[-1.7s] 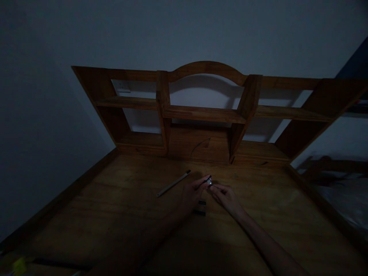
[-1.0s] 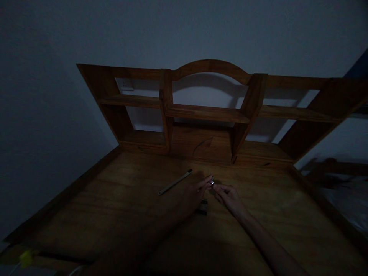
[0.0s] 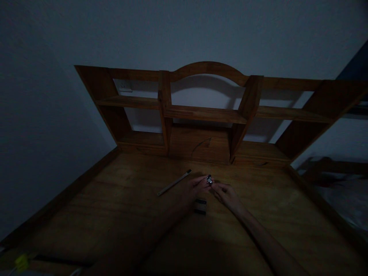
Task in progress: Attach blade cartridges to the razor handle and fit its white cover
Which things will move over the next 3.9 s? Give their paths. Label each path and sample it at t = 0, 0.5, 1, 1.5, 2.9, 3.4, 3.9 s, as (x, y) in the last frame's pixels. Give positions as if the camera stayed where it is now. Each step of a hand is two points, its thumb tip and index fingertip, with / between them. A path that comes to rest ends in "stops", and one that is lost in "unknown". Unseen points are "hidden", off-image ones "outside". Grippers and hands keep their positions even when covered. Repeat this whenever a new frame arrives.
black and silver razor handle: (217, 186) (216, 187) (216, 185) (217, 185) (263, 172) (311, 209) (318, 210)
blade cartridge with greenish strip: (209, 179) (207, 179) (206, 178) (205, 178) (254, 157) (296, 201) (303, 201)
left hand: (208, 181)/(214, 179) (206, 180)/(211, 176) (206, 180)/(209, 176) (203, 181)/(204, 174) unknown
right hand: (213, 185)/(211, 193) (212, 188)/(209, 187) (213, 188)/(211, 184) (214, 186)/(210, 183) (267, 171)/(257, 174) (315, 219)/(317, 212) (317, 215)/(316, 213)

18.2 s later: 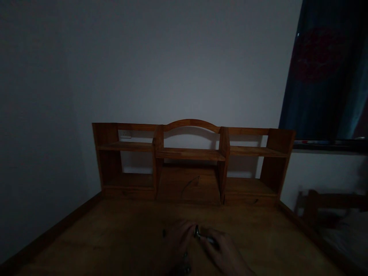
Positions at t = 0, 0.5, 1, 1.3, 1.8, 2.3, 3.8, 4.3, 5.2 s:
left hand: (190, 234)/(196, 225) (191, 232)/(197, 224) (194, 236)/(199, 225) (194, 235)/(200, 223) (193, 234)/(199, 222) (192, 233)/(200, 223) (194, 226)/(196, 231) (195, 228)/(198, 234) (192, 224)/(195, 231)
right hand: (205, 237)/(200, 238) (204, 237)/(201, 239) (203, 239)/(205, 243) (203, 240)/(202, 240) (203, 241)/(203, 244) (204, 241)/(204, 247) (204, 239)/(202, 249) (203, 242)/(202, 244) (202, 244)/(207, 257)

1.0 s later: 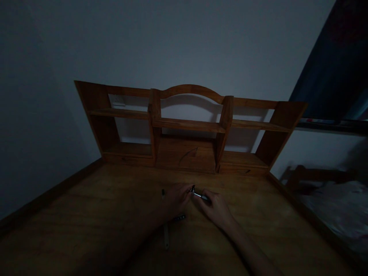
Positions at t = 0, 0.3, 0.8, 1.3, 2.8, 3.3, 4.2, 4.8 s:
blade cartridge with greenish strip: (193, 189) (193, 189) (193, 190) (193, 190) (190, 191) (191, 191) (188, 188) (182, 182)
left hand: (190, 194)/(195, 187) (190, 194)/(196, 185) (189, 193)/(195, 184) (188, 192)/(195, 185) (190, 187)/(192, 191) (191, 189)/(193, 193) (189, 185)/(191, 191) (182, 185)/(184, 181)
right hand: (198, 196)/(199, 200) (197, 197)/(197, 197) (198, 198)/(198, 200) (198, 198)/(198, 202) (198, 196)/(197, 203) (197, 198)/(197, 200) (196, 200)/(200, 209) (203, 191)/(203, 197)

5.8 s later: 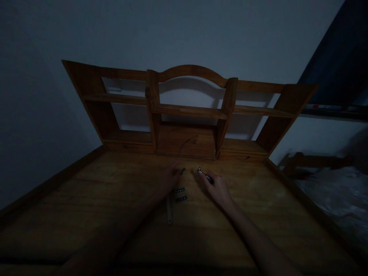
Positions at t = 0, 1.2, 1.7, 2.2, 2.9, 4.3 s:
black and silver razor handle: (206, 176) (204, 176) (205, 176) (205, 175) (212, 171) (207, 174)
white toothbrush with dark bristles: (168, 201) (168, 201) hidden hidden (148, 188) (148, 188)
blade cartridge with greenish strip: (182, 171) (188, 173) (188, 173) (188, 173) (191, 175) hidden
left hand: (181, 169)/(182, 162) (166, 187)/(162, 172) unknown
right hand: (202, 174)/(203, 180) (204, 180)/(204, 176) (205, 180)/(204, 175) (206, 179)/(204, 175) (211, 173)/(211, 171) (207, 178)/(207, 175)

